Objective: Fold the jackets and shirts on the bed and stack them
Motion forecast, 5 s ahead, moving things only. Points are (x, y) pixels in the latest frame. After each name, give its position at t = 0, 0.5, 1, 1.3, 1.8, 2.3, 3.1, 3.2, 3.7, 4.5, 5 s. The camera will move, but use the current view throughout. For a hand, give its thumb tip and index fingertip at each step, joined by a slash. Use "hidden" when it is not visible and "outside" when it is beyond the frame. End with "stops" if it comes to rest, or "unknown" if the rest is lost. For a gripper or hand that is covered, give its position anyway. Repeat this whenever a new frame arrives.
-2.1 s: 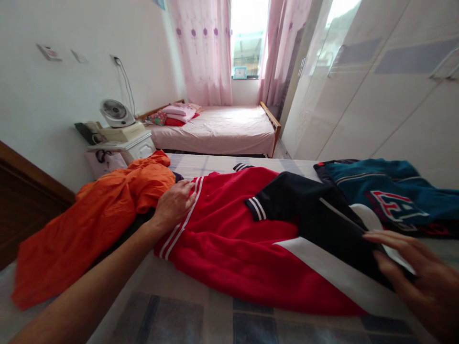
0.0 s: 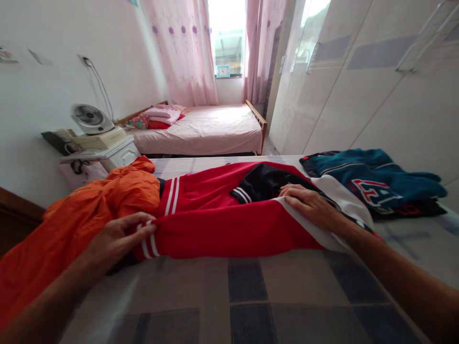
red, white and navy zip jacket: (247, 212) (246, 218) (249, 219) (247, 223) (252, 222) (250, 221) (254, 223) (253, 222) (250, 222) (241, 213) (248, 227)
right hand: (286, 198)/(279, 204) (338, 216)/(341, 216) (347, 203)/(342, 200) (317, 221)/(312, 222) (318, 221)/(313, 223) (316, 224)/(315, 225) (340, 245)/(337, 259) (341, 234)/(328, 227) (309, 198)/(300, 192) (273, 176)/(271, 178) (307, 192)/(299, 188)

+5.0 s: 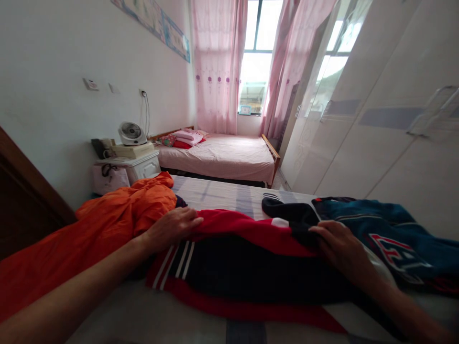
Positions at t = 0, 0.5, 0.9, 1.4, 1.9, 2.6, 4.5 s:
red, white and navy zip jacket: (255, 263) (256, 269) (255, 262) (251, 271) (261, 271) (254, 265) (259, 266)
left hand: (195, 224)/(201, 223) (195, 244)/(202, 243) (196, 211)/(203, 207) (211, 233)/(214, 220) (232, 242)/(240, 216) (344, 337)/(321, 247) (246, 252)/(253, 245)
right hand: (319, 237)/(311, 230) (323, 250)/(311, 244) (326, 220)/(323, 217) (302, 214)/(307, 206) (319, 264)/(298, 257) (344, 258)/(333, 251) (351, 247)/(338, 240)

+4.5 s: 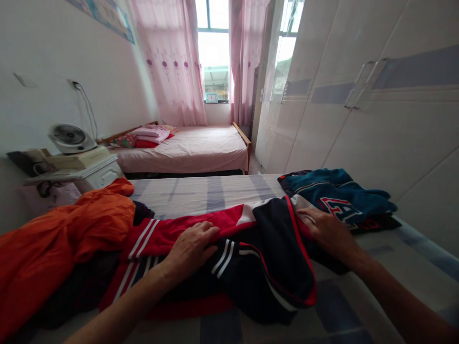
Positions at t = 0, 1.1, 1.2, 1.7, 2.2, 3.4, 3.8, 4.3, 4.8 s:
left hand: (215, 244)/(222, 235) (175, 235)/(183, 223) (167, 226)/(173, 219) (163, 193)/(166, 191) (157, 231)/(166, 222) (203, 249)/(211, 230) (257, 281)/(266, 280) (188, 220)/(185, 224) (165, 226)/(176, 217)
right hand: (305, 214)/(296, 210) (257, 214)/(253, 211) (256, 212)/(252, 210) (215, 232)/(206, 221) (239, 210)/(237, 208) (292, 215)/(282, 210) (293, 222)/(283, 221) (297, 209)/(292, 202) (285, 191)/(281, 197)

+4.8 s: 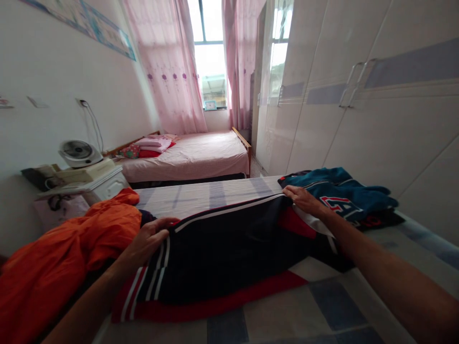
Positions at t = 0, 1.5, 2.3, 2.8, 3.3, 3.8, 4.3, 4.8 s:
red, white and navy zip jacket: (226, 256) (235, 255) (234, 253) (240, 254) (208, 257) (179, 269) (188, 260) (219, 243)
left hand: (171, 231)/(181, 222) (202, 247)/(197, 229) (202, 247)/(197, 231) (243, 253)/(242, 232) (233, 228)/(243, 221) outside/(151, 337) (144, 290)/(145, 288) unknown
right hand: (285, 192)/(282, 198) (256, 220)/(251, 210) (335, 227)/(342, 233) (323, 238)/(324, 236) (245, 206)/(243, 194) (173, 220)/(172, 215) (202, 222)/(212, 222) (253, 224)/(252, 225)

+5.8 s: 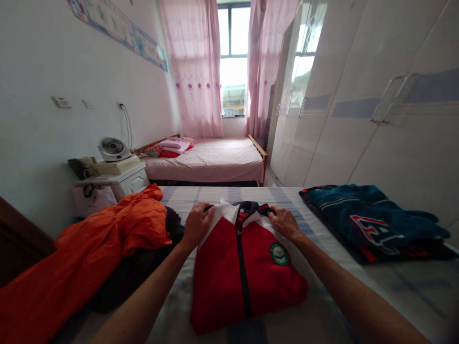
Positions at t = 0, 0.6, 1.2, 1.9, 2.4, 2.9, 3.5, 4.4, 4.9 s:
left hand: (214, 210)/(214, 210) (204, 217)/(208, 213) (224, 202)/(224, 204) (216, 223)/(218, 208) (208, 222)/(208, 212) (201, 227)/(202, 222) (197, 225)/(196, 224) unknown
right hand: (266, 212)/(265, 211) (268, 210)/(265, 208) (250, 210)/(255, 220) (252, 214)/(249, 201) (277, 212)/(272, 207) (267, 211)/(266, 205) (276, 216)/(274, 210) (281, 240)/(275, 235) (286, 237)/(280, 232)

